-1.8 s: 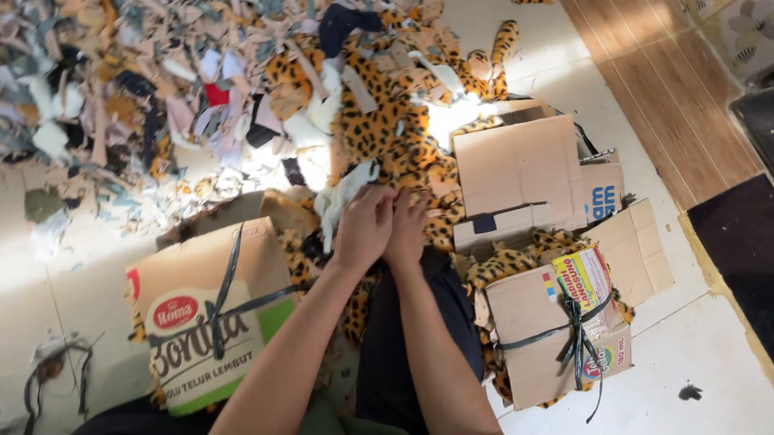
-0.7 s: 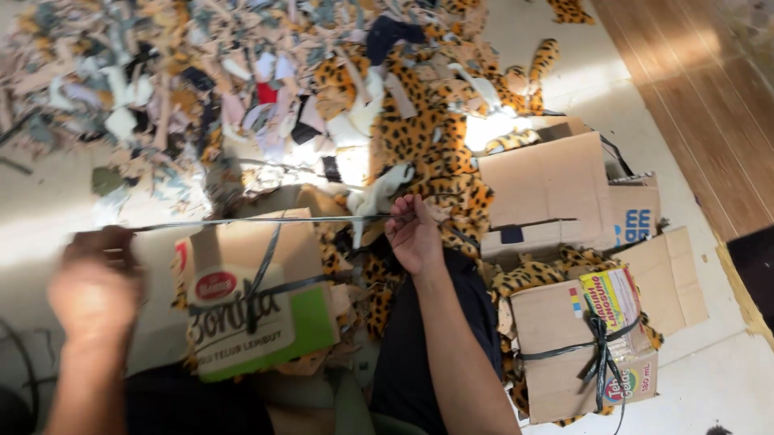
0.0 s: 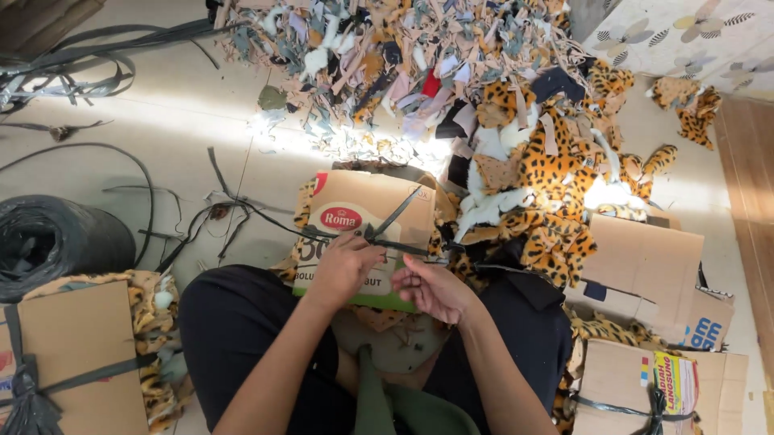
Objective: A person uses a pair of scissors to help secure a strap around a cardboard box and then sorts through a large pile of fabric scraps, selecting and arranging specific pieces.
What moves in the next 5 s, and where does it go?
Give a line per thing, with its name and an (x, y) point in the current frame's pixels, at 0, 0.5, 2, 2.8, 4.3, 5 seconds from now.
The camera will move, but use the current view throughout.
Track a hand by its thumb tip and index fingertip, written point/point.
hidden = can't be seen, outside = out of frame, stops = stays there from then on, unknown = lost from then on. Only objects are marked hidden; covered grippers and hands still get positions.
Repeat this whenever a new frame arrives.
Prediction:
Roma cardboard bundle of leopard fabric: (366, 239) (366, 239) (363, 238) (362, 230) (383, 252) (378, 232)
black plastic strap: (381, 244) (358, 228) (332, 153) (363, 183) (307, 231) (297, 227)
left hand: (379, 255)/(383, 258) (335, 262)/(320, 266) (327, 210)/(311, 219) (318, 176)/(323, 178) (315, 228)/(315, 234) (285, 221)/(283, 219)
right hand: (405, 257)/(393, 277) (392, 219)/(385, 210) (400, 213)/(411, 229) (408, 193)/(398, 184) (440, 217)/(437, 223) (457, 227)/(455, 233)

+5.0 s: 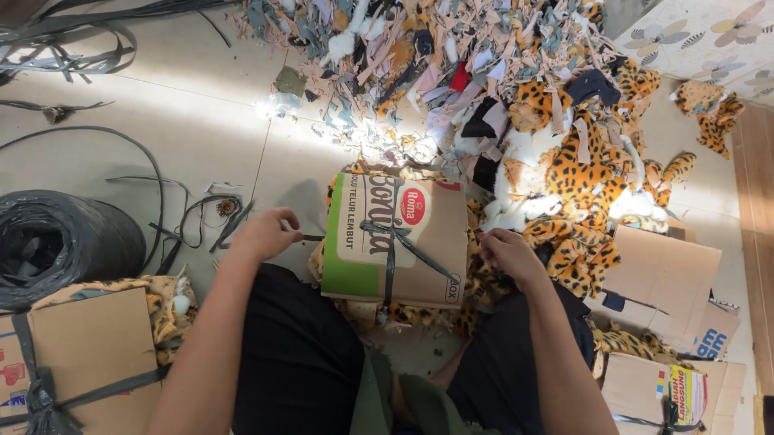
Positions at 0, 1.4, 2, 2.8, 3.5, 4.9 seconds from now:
black plastic strap: (312, 238) (414, 248) (388, 245) (392, 245) (396, 238) (382, 237)
left hand: (302, 234)/(298, 230) (438, 238)/(432, 224) (379, 258)/(367, 226) (381, 246)/(384, 243) (393, 242)/(395, 237) (341, 224)/(332, 237)
right hand: (479, 242)/(476, 247) (406, 239)/(406, 240) (390, 237)/(384, 235) (389, 249)/(387, 247) (399, 236)/(395, 234) (415, 237)/(417, 234)

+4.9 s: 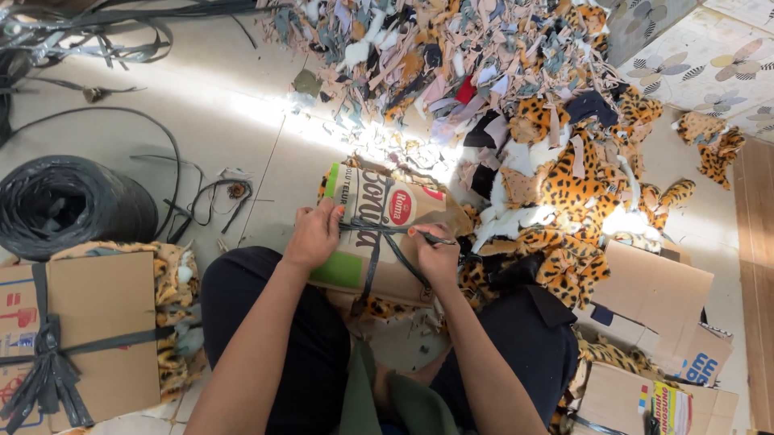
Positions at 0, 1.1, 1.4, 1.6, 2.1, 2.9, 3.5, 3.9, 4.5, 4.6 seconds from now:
black plastic strap: (380, 228) (362, 224) (377, 228) (365, 228) (354, 228) (375, 216) (379, 223) (387, 223) (376, 228) (375, 226)
left hand: (341, 210)/(332, 223) (335, 187)/(327, 192) (389, 194)/(395, 179) (374, 183)/(344, 162) (326, 242)/(327, 240) (373, 217)/(364, 215) (369, 221)/(374, 218) (378, 237)/(381, 228) (375, 226)/(375, 223) (372, 225)/(370, 217)
right hand: (411, 230)/(413, 228) (381, 227)/(381, 226) (377, 231)/(377, 227) (375, 231)/(373, 231) (386, 221)/(384, 227) (390, 219)/(387, 227) (394, 219)/(387, 226) (405, 200)/(396, 199) (383, 230)/(382, 225) (380, 232)/(377, 228)

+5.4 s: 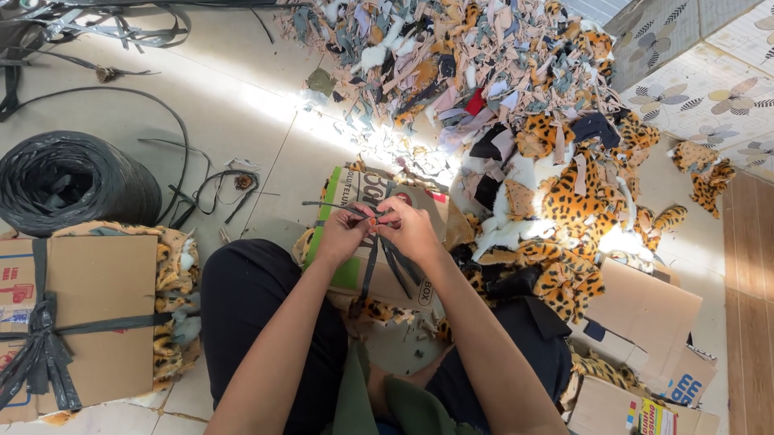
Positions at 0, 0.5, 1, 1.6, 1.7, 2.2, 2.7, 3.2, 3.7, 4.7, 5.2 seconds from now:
black plastic strap: (375, 220) (371, 229) (378, 229) (382, 229) (384, 229) (385, 231) (379, 231) (382, 225) (384, 229) (389, 230) (392, 233)
right hand: (377, 231)/(379, 212) (379, 229)/(378, 224) (384, 228)/(381, 228) (393, 230)/(384, 226) (393, 230)/(386, 229) (393, 225)/(389, 227) (376, 236)/(388, 228) (382, 232)/(387, 215) (396, 229)/(395, 232) (395, 230)/(395, 233) (407, 227)/(407, 232)

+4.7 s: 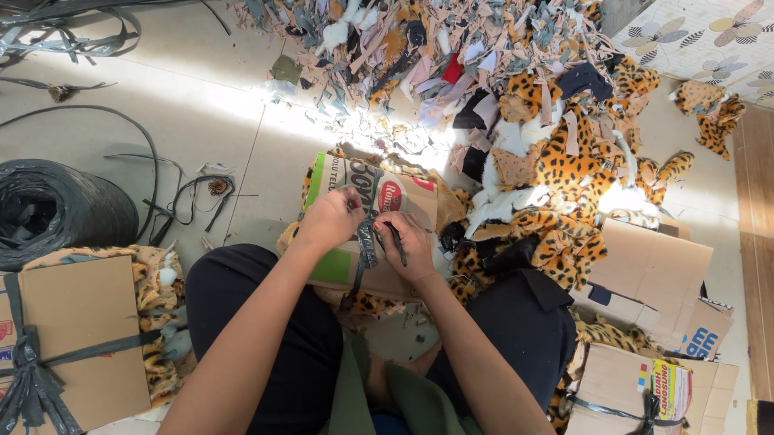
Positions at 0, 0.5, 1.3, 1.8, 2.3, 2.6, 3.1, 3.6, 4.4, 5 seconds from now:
Roma cardboard bundle of leopard fabric: (370, 225) (370, 225) (370, 225) (367, 228) (372, 232) (374, 235) (382, 237) (378, 237) stops
left hand: (361, 214)/(359, 215) (354, 224)/(355, 224) (360, 207)/(357, 187) (362, 227)/(357, 200) (303, 210)/(277, 195) (324, 210)/(290, 218) (327, 197)/(311, 213) (310, 196)/(301, 221) (365, 246)/(361, 216) (356, 245)/(350, 209)
right hand: (375, 223)/(377, 225) (389, 217)/(390, 222) (381, 199)/(390, 169) (361, 231)/(368, 201) (391, 224)/(428, 190) (405, 237)/(456, 217) (413, 231)/(424, 236) (453, 229)/(450, 229) (371, 239)/(377, 208) (369, 238)/(376, 206)

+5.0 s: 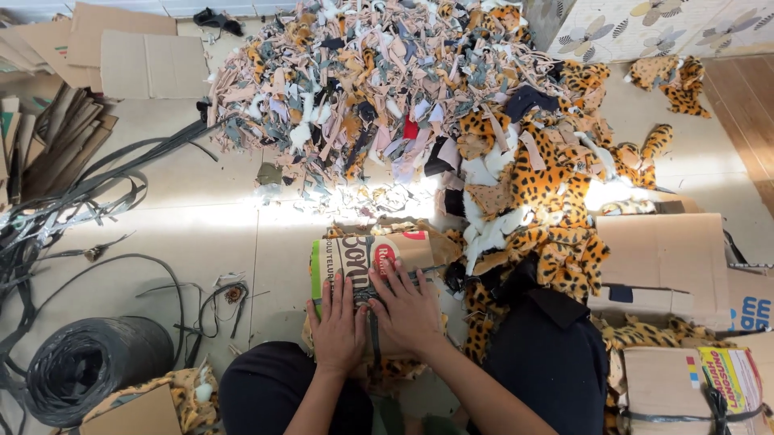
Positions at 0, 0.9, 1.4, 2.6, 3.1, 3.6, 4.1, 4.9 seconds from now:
Roma cardboard bundle of leopard fabric: (375, 294) (381, 296) (387, 292) (534, 322) (752, 433) (745, 415) (705, 412) (744, 403)
black plastic strap: (373, 283) (375, 288) (379, 295) (521, 317) outside (744, 415) (705, 434) outside
plain brown cardboard sheet: (660, 256) (660, 256) (660, 256) (660, 256) (660, 256) (660, 256) (660, 256) (654, 200)
left hand: (364, 309)/(349, 278) (338, 280)/(326, 295) (352, 297)/(334, 286) (481, 282)/(470, 273) outside/(708, 311) (734, 365)/(717, 305) (725, 376)/(729, 346) (582, 216)/(585, 214)
right hand: (371, 301)/(370, 269) (421, 281)/(425, 287) (430, 277)/(427, 277) (595, 375)/(558, 363) outside outside (709, 387)/(753, 370) (641, 311)/(664, 287)

